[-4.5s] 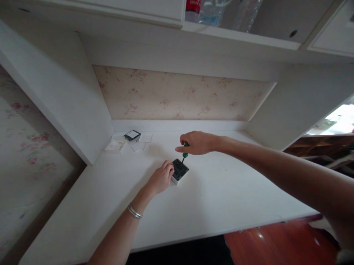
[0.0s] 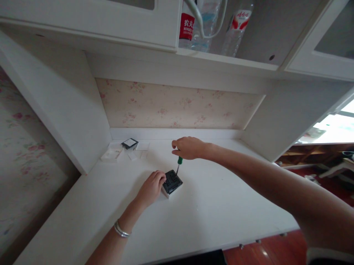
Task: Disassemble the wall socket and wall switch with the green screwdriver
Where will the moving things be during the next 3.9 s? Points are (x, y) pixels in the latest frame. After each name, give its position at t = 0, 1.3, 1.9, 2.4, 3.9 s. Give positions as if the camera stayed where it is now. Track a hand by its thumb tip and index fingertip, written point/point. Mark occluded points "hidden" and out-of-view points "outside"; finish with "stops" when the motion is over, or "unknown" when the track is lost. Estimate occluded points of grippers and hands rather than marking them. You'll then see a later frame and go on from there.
white socket back box: (169, 194) (166, 179) stops
left hand: (164, 179)/(167, 180) (159, 175)/(159, 168) (171, 192)/(171, 175) stops
right hand: (175, 153)/(174, 148) (175, 155)/(169, 152) (178, 157)/(173, 154) (178, 158)/(176, 154) (182, 159)/(176, 158)

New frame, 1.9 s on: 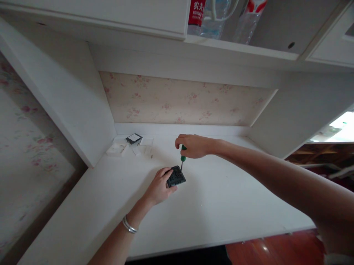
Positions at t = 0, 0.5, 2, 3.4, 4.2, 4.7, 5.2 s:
green screwdriver: (183, 157) (185, 157) (185, 158) (178, 153) (168, 150) (165, 148) (163, 145)
black socket module: (176, 177) (175, 176) (175, 176) (153, 159) (155, 160) (154, 159) hidden
left hand: (175, 187)/(175, 171) (175, 187)/(175, 171) (176, 188)/(174, 168) (155, 162)/(151, 158) (159, 166)/(151, 155) (159, 165)/(150, 155) unknown
right hand: (183, 153)/(178, 150) (184, 154)/(181, 149) (188, 154)/(182, 153) (186, 161)/(181, 155) (162, 156)/(163, 155) (159, 157)/(160, 154) (158, 154)/(159, 153)

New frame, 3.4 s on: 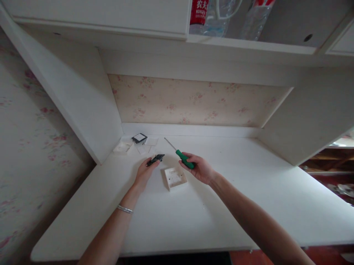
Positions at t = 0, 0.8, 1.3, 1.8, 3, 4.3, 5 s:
green screwdriver: (180, 154) (171, 151) (169, 149) (167, 145) (187, 166) (176, 141) (179, 144)
black socket module: (156, 159) (158, 160) (157, 159) hidden (161, 151) (163, 137) (163, 137)
white socket back box: (175, 178) (175, 178) (175, 178) (175, 178) (174, 172) (167, 146) (165, 144)
right hand: (188, 162)/(183, 155) (165, 156)/(166, 155) (162, 157)/(163, 154) (161, 154)/(162, 153) (181, 174)/(182, 172) (173, 146)/(175, 146) (175, 147)/(176, 149)

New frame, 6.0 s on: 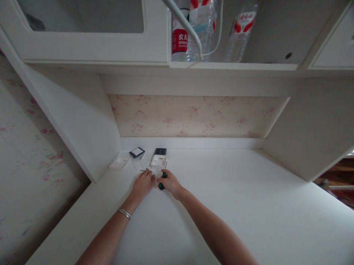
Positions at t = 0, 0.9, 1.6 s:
green screwdriver: (164, 175) (132, 193) (101, 204)
small dark screw: (148, 169) (139, 170) (139, 170)
left hand: (153, 176)/(152, 173) (127, 192)/(129, 190) (101, 207)/(101, 199)
right hand: (158, 181)/(161, 171) (129, 205)/(128, 195) (158, 239)/(154, 243)

